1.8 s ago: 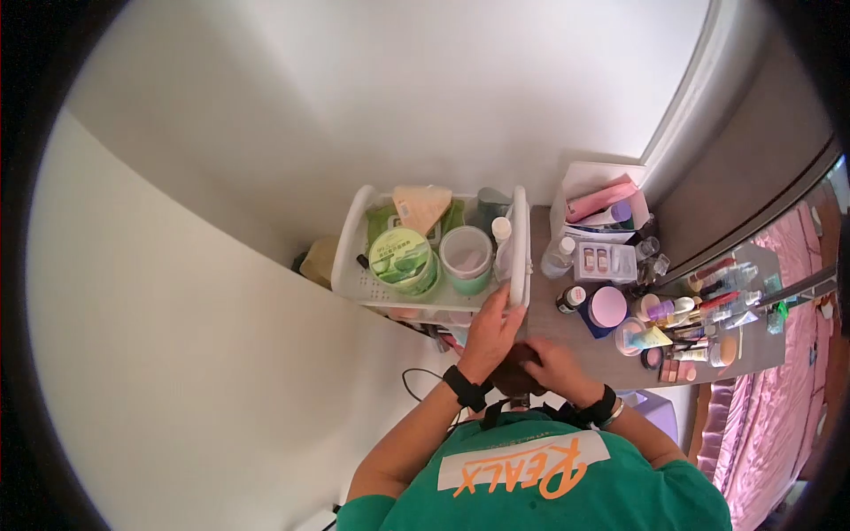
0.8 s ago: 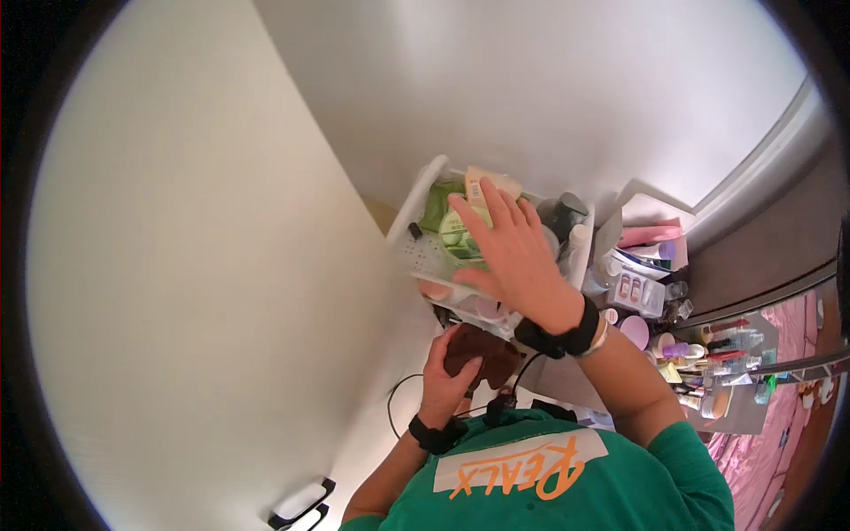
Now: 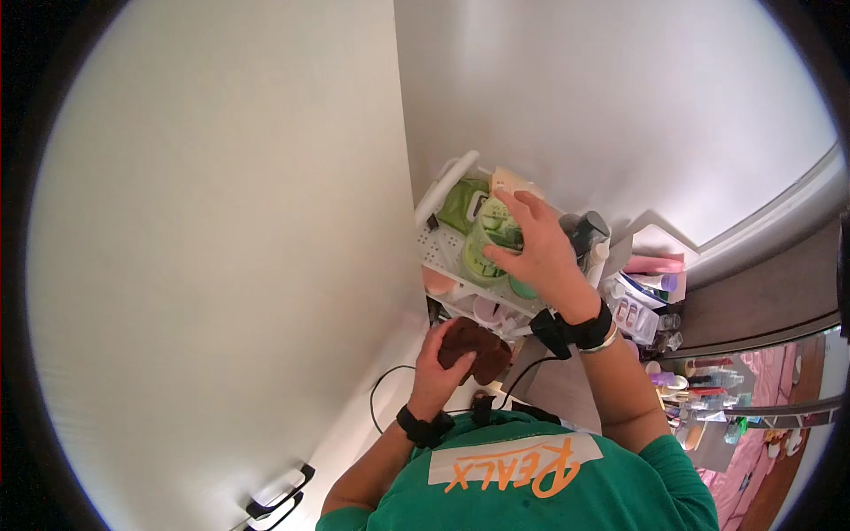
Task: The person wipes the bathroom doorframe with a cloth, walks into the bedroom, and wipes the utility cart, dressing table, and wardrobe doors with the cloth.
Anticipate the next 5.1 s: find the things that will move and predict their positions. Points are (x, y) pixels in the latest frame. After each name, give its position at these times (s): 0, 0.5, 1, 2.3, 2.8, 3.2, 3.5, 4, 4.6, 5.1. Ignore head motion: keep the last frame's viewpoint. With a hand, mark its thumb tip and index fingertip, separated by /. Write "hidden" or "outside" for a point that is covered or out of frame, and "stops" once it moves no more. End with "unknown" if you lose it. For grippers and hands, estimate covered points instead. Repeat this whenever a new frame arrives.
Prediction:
brown cleaning cloth: (474, 349) (457, 333) (446, 292) (489, 308) (453, 294) (471, 212) (503, 132) (475, 169) (478, 171) (469, 184)
left hand: (472, 356)/(457, 322) (455, 338)/(428, 312) (447, 297)/(415, 281) (483, 309)/(471, 289) (447, 294)/(426, 275) (466, 222)/(422, 174) (490, 115)/(487, 84) (469, 179)/(462, 143) (466, 182)/(460, 161) (455, 192)/(453, 186)
right hand: (494, 249)/(504, 193) (563, 260)/(579, 219) (586, 297)/(606, 268) stops

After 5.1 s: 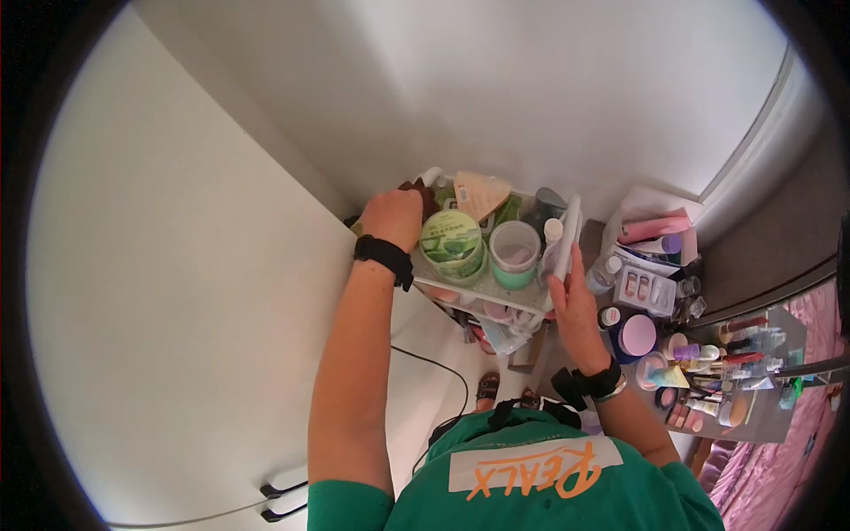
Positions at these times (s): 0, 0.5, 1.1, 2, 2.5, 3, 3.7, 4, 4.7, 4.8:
brown cleaning cloth: (420, 198) (400, 140) (361, 231) (539, 333) (431, 294) (539, 334) (535, 343) (525, 366) (643, 415) (635, 407)
left hand: (408, 208)/(407, 203) (380, 137)/(361, 112) (352, 255)/(285, 226) (528, 342)/(521, 320) (442, 295)/(420, 282) (542, 348)/(540, 322) (535, 347)/(536, 325) (522, 365)/(519, 341) (571, 421)/(575, 397) (574, 416)/(580, 393)
right hand: (553, 280)/(579, 245) (553, 282)/(578, 246) (550, 281)/(576, 247) (550, 280)/(574, 246) (549, 280)/(574, 245) (550, 281)/(576, 248) (550, 282)/(579, 250) (564, 320)/(594, 281) (631, 433)/(650, 416) (621, 424)/(641, 409)

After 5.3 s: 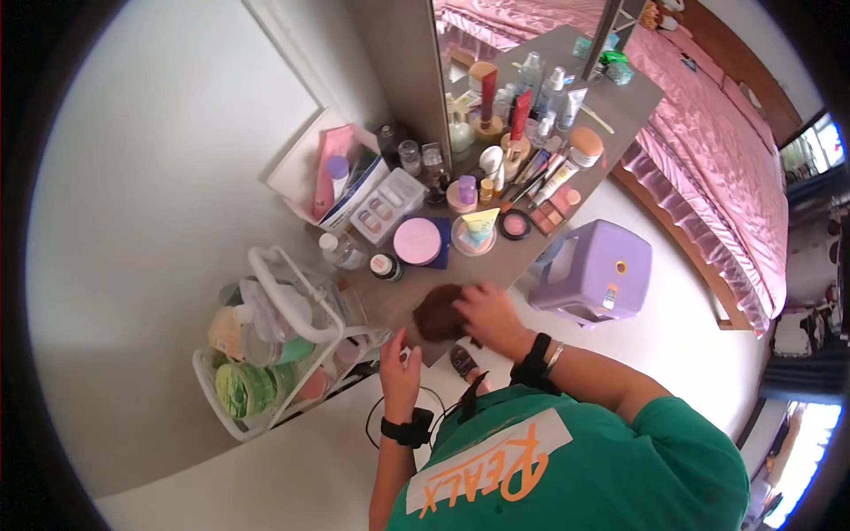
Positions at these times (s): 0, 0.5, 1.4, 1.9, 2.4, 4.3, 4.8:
brown cleaning cloth: (441, 313) (426, 318) (558, 271) (428, 369) (561, 239) (647, 137) (645, 133)
left hand: (417, 350)/(404, 330) (414, 344)/(402, 324) (414, 351)/(408, 332) (421, 351)/(418, 333) (428, 345)/(419, 327) (415, 337)/(404, 325) (441, 324)/(426, 322)
right hand: (468, 323)/(459, 306) (448, 337)/(437, 311) (565, 271)/(570, 264) (443, 339)/(451, 324) (546, 241)/(564, 231) (638, 140)/(643, 135) (635, 142)/(644, 138)

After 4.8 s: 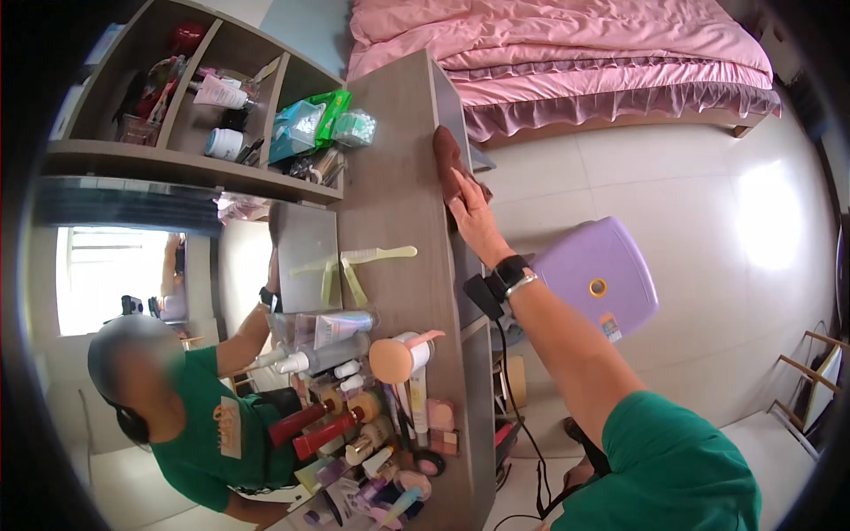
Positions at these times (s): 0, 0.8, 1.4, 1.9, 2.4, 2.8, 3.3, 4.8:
brown cleaning cloth: (452, 169) (569, 447) (652, 459) (791, 296) (766, 180) (737, 106) (378, 199) (422, 140)
left hand: outside/(445, 530) outside (650, 476)/(650, 453) (786, 330)/(786, 300) (745, 248)/(737, 219) (744, 120)/(709, 108) (391, 191)/(359, 206) (451, 140)/(413, 131)
right hand: (453, 201)/(458, 173) (564, 434)/(559, 433) (669, 432)/(657, 409) (806, 276)/(774, 288) (768, 178)/(750, 169) (751, 114)/(715, 88) (616, 55)/(586, 47) (492, 37)/(483, 47)

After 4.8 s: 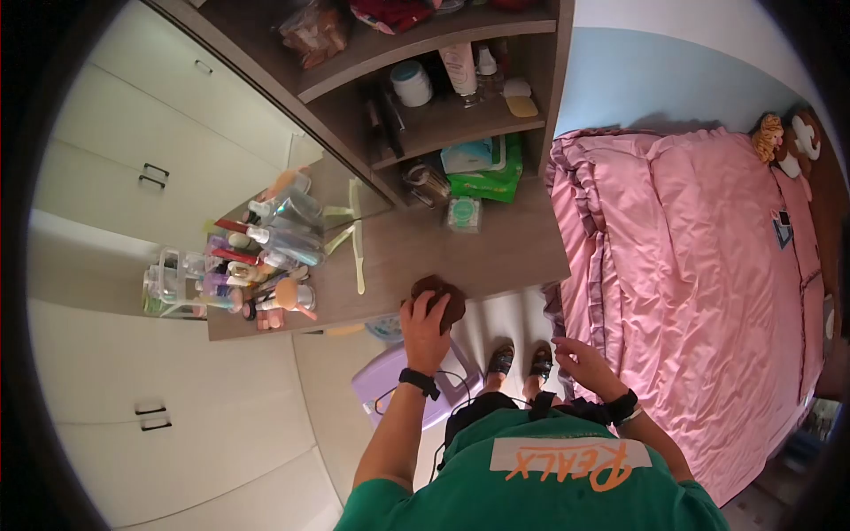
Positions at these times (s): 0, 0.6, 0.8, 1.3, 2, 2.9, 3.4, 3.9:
brown cleaning cloth: (438, 300) (393, 326) (448, 316) (397, 320) (600, 328) (561, 187) (537, 193) (525, 164)
left hand: (441, 323)/(444, 294) (380, 317)/(376, 309) (462, 309)/(443, 297) (382, 305)/(392, 290) (596, 347)/(612, 310) (535, 279)/(541, 263) stops
right hand: (560, 357)/(556, 344) (578, 362)/(575, 348) (581, 366)/(578, 353) (587, 364)/(583, 353) (609, 324)/(598, 310) (563, 195)/(559, 183) (539, 190)/(538, 189) (524, 160)/(525, 159)

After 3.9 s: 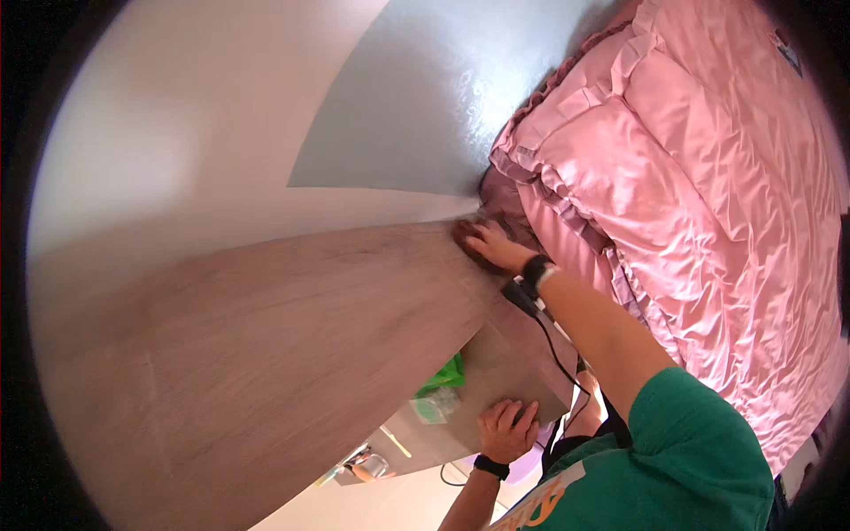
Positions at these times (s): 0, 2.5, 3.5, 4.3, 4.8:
brown cleaning cloth: (471, 239) hidden (459, 303) (500, 353) outside
left hand: (534, 421)/(535, 406) outside (491, 494)/(492, 478) (487, 506)/(486, 487) outside/(431, 512)

